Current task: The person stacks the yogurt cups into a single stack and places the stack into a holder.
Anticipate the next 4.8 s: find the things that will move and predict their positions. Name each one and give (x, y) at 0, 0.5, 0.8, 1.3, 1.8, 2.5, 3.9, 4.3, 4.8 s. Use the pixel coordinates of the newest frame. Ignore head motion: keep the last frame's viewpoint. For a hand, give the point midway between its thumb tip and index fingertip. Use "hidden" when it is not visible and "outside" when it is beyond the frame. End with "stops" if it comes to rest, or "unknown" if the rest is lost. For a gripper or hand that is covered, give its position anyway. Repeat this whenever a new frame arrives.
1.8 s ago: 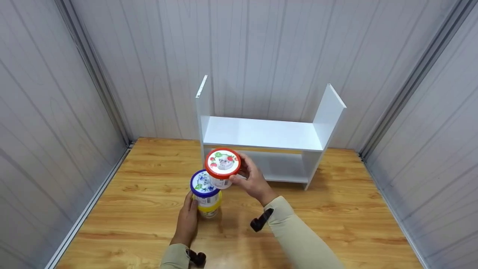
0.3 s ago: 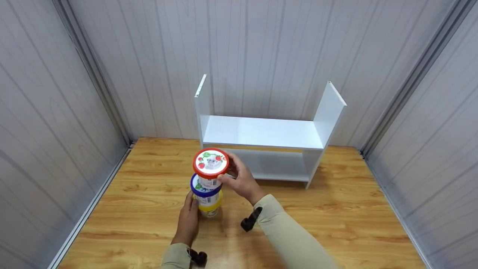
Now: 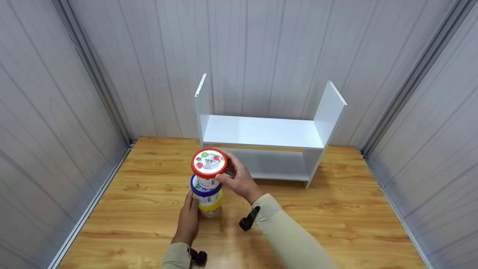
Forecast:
right hand: (215, 162) (212, 162) (210, 162) (210, 162) (212, 163) (232, 164) (287, 156) (300, 153) (313, 151)

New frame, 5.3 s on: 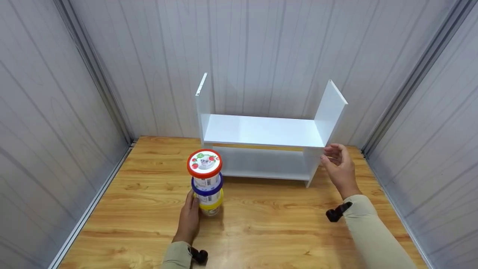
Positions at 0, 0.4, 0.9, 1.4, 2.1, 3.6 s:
left hand: (195, 189) (195, 189) (194, 189) (194, 189) (194, 189) (205, 193)
right hand: (323, 149) (327, 148) (324, 143) (322, 142) stops

